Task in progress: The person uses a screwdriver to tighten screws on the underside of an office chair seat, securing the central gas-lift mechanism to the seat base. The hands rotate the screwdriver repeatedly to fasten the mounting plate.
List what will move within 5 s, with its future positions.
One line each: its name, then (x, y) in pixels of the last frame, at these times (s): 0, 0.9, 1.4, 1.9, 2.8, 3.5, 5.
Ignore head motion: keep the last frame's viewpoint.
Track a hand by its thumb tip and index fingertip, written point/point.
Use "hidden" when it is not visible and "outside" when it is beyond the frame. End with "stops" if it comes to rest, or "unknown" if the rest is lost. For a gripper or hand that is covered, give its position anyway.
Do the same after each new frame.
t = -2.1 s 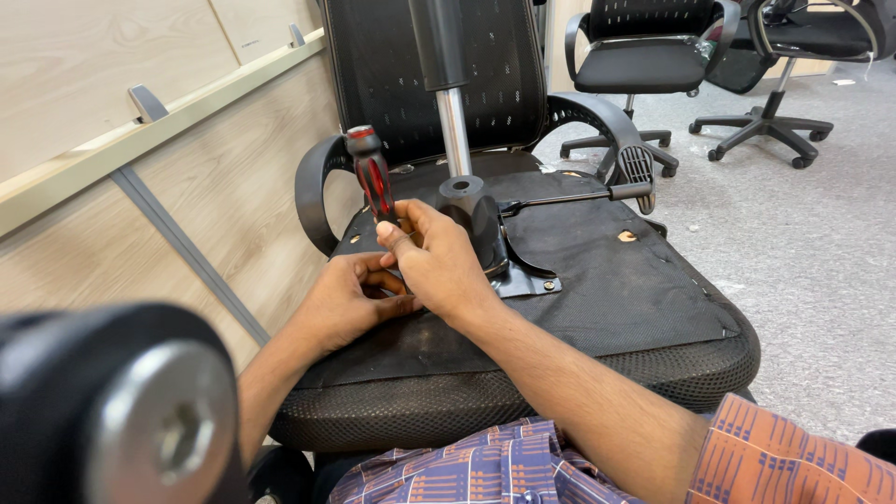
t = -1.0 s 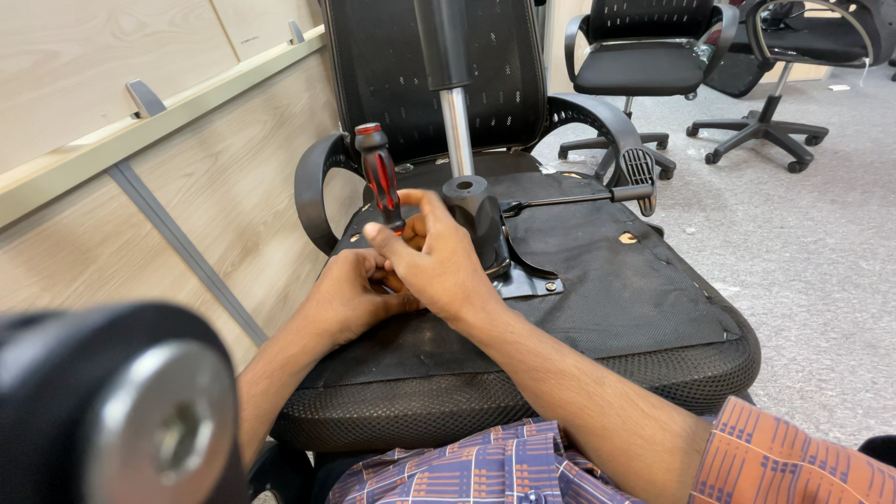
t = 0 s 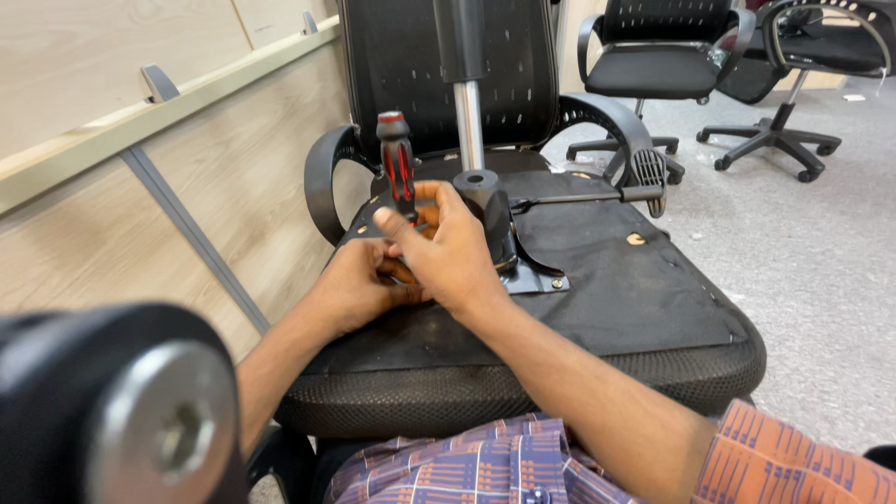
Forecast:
red and black screwdriver: (403, 195) (392, 196) (392, 196) (394, 193) (421, 194) stops
right hand: (387, 215)/(407, 201) (390, 207)/(377, 215) (395, 209)/(381, 213) (386, 209)/(394, 166) (391, 172)/(414, 99) (404, 177)/(420, 106) (393, 159)/(405, 115)

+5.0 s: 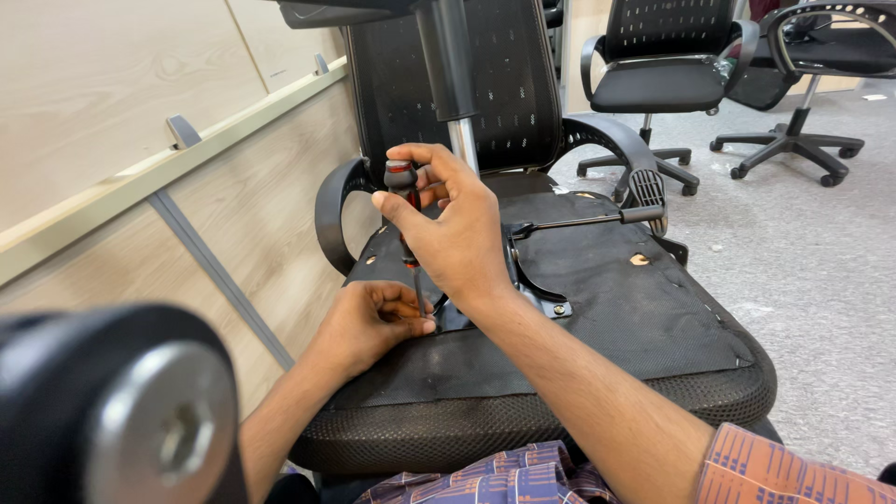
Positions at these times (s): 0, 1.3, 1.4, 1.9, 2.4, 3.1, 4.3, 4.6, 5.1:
right hand: (382, 202)/(391, 160) (410, 186)/(414, 146) (395, 197)/(403, 157) (402, 194)/(398, 152) (403, 194)/(399, 150) (383, 195)/(391, 151) (400, 202)/(417, 144) (395, 200)/(406, 146) (398, 211)/(408, 151)

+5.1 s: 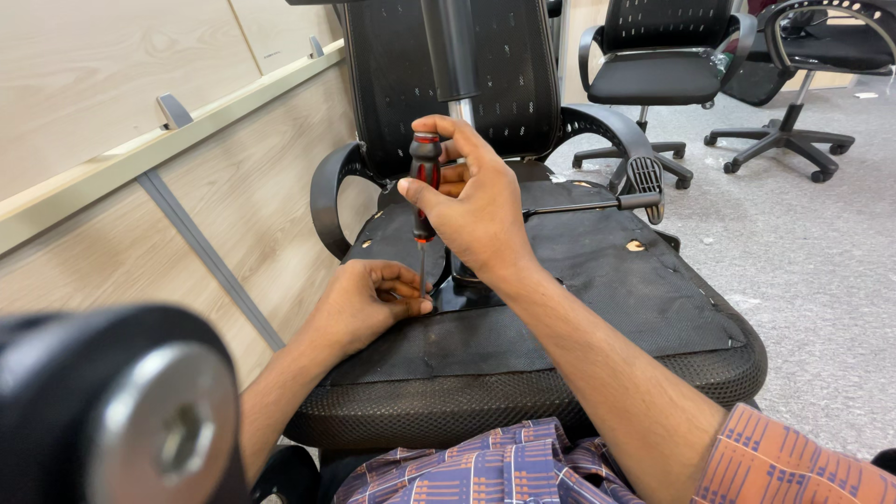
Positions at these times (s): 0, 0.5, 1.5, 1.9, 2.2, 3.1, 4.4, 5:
right hand: (406, 189)/(418, 128) (406, 182)/(417, 125) (414, 174)/(417, 119) (418, 170)/(423, 129) stops

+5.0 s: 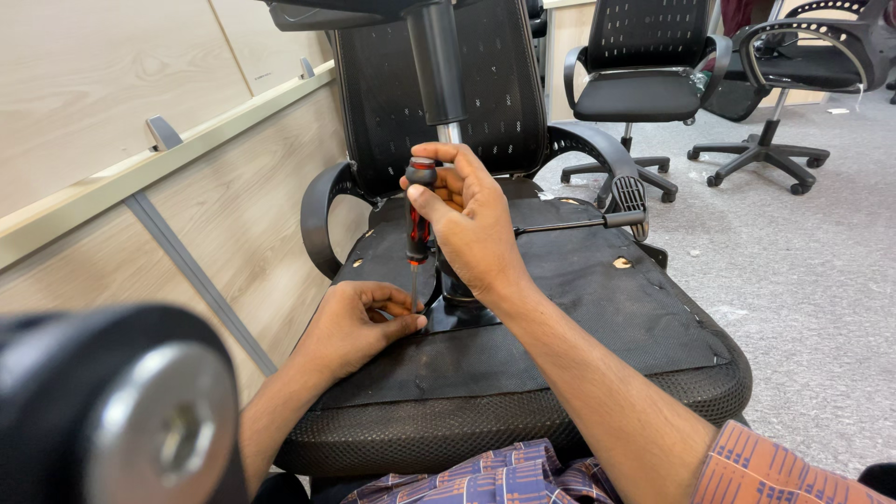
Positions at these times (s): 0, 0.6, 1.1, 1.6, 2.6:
right hand: (408, 189)/(411, 153) (393, 176)/(397, 159) (418, 173)/(415, 151) (421, 174)/(420, 154) (419, 180)/(419, 154)

